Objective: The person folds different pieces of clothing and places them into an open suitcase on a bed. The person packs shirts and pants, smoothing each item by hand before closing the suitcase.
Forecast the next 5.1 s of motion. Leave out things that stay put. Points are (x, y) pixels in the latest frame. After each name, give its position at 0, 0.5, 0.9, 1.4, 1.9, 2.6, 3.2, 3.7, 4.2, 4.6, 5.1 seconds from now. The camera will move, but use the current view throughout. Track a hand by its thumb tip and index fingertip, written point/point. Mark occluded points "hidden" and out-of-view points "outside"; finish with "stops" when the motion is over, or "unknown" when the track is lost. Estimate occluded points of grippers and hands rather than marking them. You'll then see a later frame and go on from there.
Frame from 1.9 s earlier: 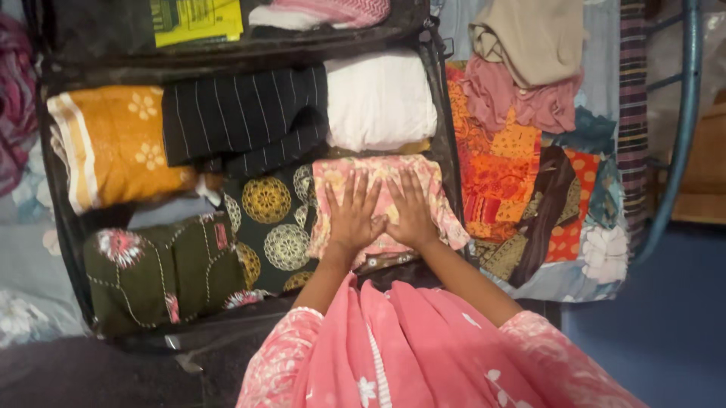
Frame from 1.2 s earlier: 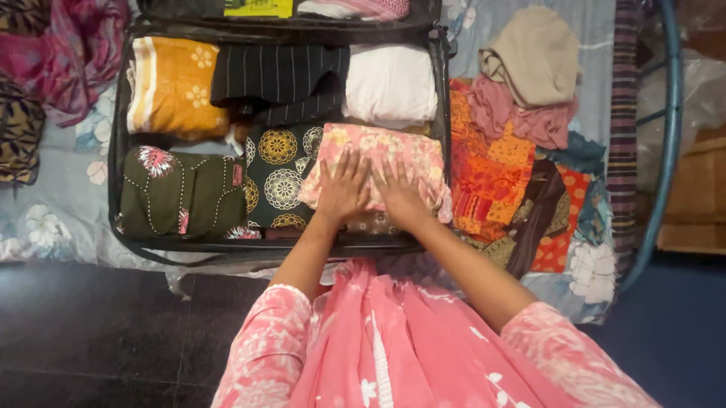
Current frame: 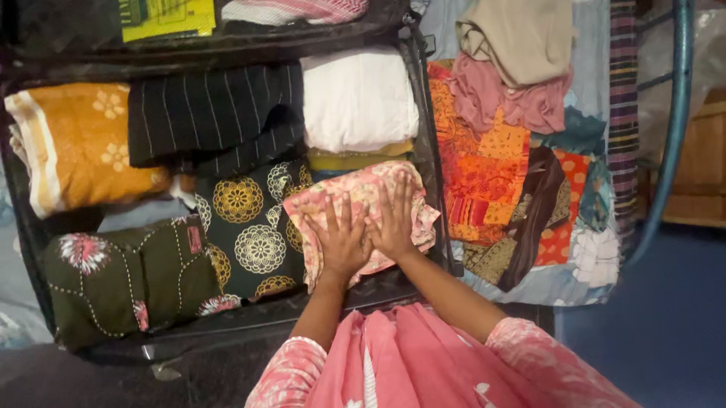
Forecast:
pink floral folded garment: (361, 220) (353, 224) (359, 231) (387, 209) stops
beige pants: (520, 36) (520, 36) (520, 36) (520, 36) (520, 36) (550, 56) (566, 130) (551, 190) (535, 197) (527, 188) (536, 206)
left hand: (368, 233)/(365, 205) (376, 236)/(369, 202) (446, 208)/(458, 169) (512, 121)/(533, 95) (512, 94)/(521, 66) (528, 91)/(499, 75) (563, 114)/(556, 128) (586, 143)/(603, 134) (602, 152)/(619, 133) (546, 133)/(538, 147) (572, 168)/(583, 131)
right hand: (366, 215)/(383, 181) (384, 210)/(406, 179) (448, 245)/(441, 236) (552, 182)/(545, 176) (532, 101)/(554, 55) (556, 135)/(557, 100) (608, 154)/(617, 115) (647, 180)/(642, 166) (645, 174)/(637, 160) (654, 173)/(658, 160) (650, 210)/(652, 190)

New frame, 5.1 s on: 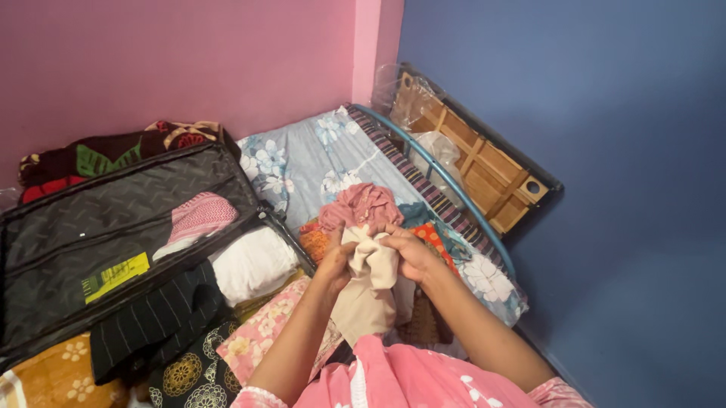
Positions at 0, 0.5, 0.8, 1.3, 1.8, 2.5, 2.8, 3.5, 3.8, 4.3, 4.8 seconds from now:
beige pants: (369, 277) (368, 282) (374, 286) (362, 270) (389, 255) (385, 184) (374, 205) (412, 205) (409, 207) (400, 202) (396, 248)
left hand: (357, 244)/(355, 224) (354, 237)/(363, 219) (390, 239)/(387, 223) (364, 219)/(366, 224) (360, 208)/(360, 202) (365, 134)/(364, 126) (360, 141)/(371, 120) (388, 197)/(393, 123) (429, 152)/(421, 107) (409, 100)/(397, 81) (395, 215)/(386, 175)
right hand: (379, 241)/(370, 232) (386, 265)/(378, 268) (399, 233)/(375, 239) (384, 259)/(373, 228) (401, 222)/(400, 211) (421, 152)/(413, 143) (388, 176)/(391, 141) (442, 149)/(422, 132) (438, 129)/(436, 104) (411, 267)/(408, 240) (419, 199)/(406, 192)

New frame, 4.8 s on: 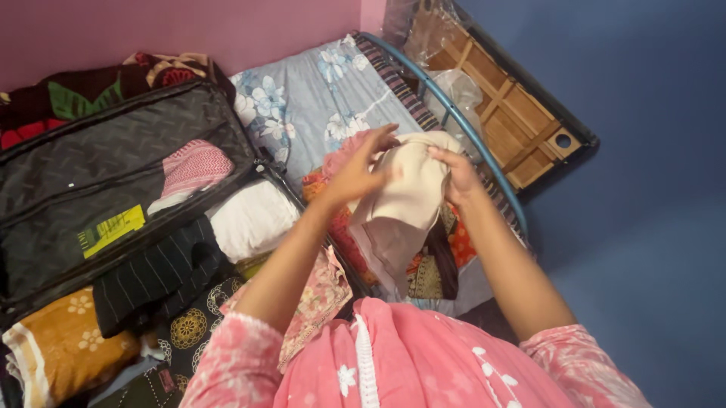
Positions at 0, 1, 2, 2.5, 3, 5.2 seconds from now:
beige pants: (403, 204) (382, 219) (375, 159) (379, 152) (368, 157) (406, 117)
left hand: (404, 171)/(394, 123) (391, 129)/(385, 88) (344, 58)/(319, 20) (363, 65)/(357, 52) (362, 59)/(364, 75) unknown
right hand: (430, 151)/(415, 143) (378, 209)/(425, 158) (414, 217)/(442, 182) (398, 209)/(408, 173) (453, 204)/(421, 196) (406, 193)/(405, 191)

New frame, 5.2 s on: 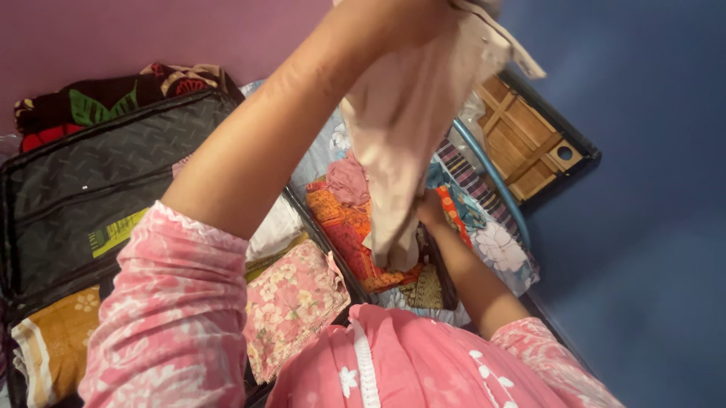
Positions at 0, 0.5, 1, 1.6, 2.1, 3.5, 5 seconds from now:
beige pants: (411, 119) (337, 162) (375, 237) (397, 208) (394, 219) (381, 234) (391, 190)
right hand: (410, 195)/(409, 193) (422, 227)/(407, 229) (401, 245)/(392, 227) (414, 212)/(403, 191) (426, 165)/(411, 164) (403, 268)/(400, 261) (425, 158)/(417, 154)

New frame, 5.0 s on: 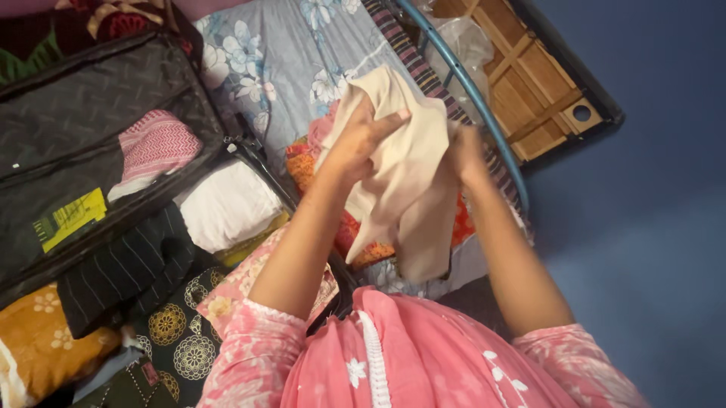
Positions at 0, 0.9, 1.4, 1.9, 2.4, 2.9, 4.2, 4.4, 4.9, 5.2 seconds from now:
beige pants: (399, 170) (404, 203) (418, 161) (444, 155) (405, 190) (387, 180) (400, 157) (402, 185) (321, 268) (281, 315)
left hand: (408, 115)/(399, 89) (367, 120)/(368, 128) (409, 107)/(410, 77) (423, 111)/(429, 73) (380, 133)/(382, 111) (372, 238)/(377, 228) (382, 204)/(383, 181) (375, 209)/(379, 176) (300, 235)/(286, 200) (286, 265)/(258, 234)
right hand: (438, 130)/(428, 123) (453, 128)/(432, 125) (460, 104)/(452, 97) (486, 100)/(489, 85) (427, 132)/(423, 122) (410, 235)/(411, 228) (448, 152)/(437, 137) (437, 144)/(406, 153) (409, 213)/(370, 206) (371, 248)/(349, 228)

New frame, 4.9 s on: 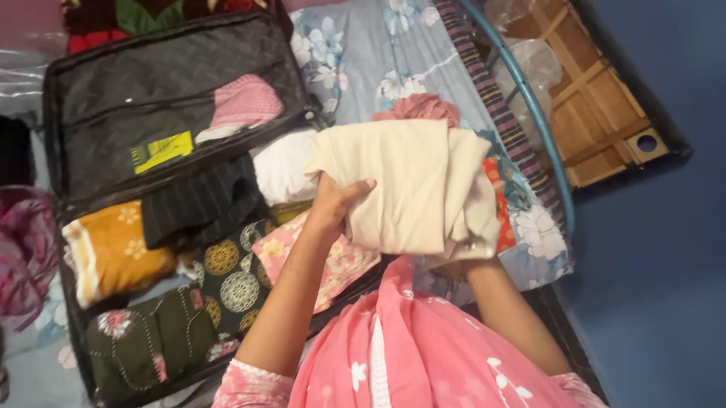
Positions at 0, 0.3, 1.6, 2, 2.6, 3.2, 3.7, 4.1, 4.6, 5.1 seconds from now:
beige pants: (406, 188) (371, 207) (201, 307) (232, 301) (236, 309) (238, 302) (214, 310) (201, 307) stops
left hand: (371, 182)/(361, 154) (353, 208)/(330, 181) (175, 327)/(140, 318) (213, 319)/(189, 309) (250, 341)/(232, 291) (254, 332)/(237, 284) (252, 332)/(230, 300) (285, 298)/(276, 277) (341, 271)/(340, 250) (384, 215)/(387, 194)
right hand: (465, 188)/(427, 179) (427, 210)/(405, 196) (229, 298)/(229, 278) (260, 290)/(266, 260) (252, 313)/(245, 280) (253, 307)/(250, 274) (264, 326)/(257, 306) outside outside (413, 226)/(412, 220)

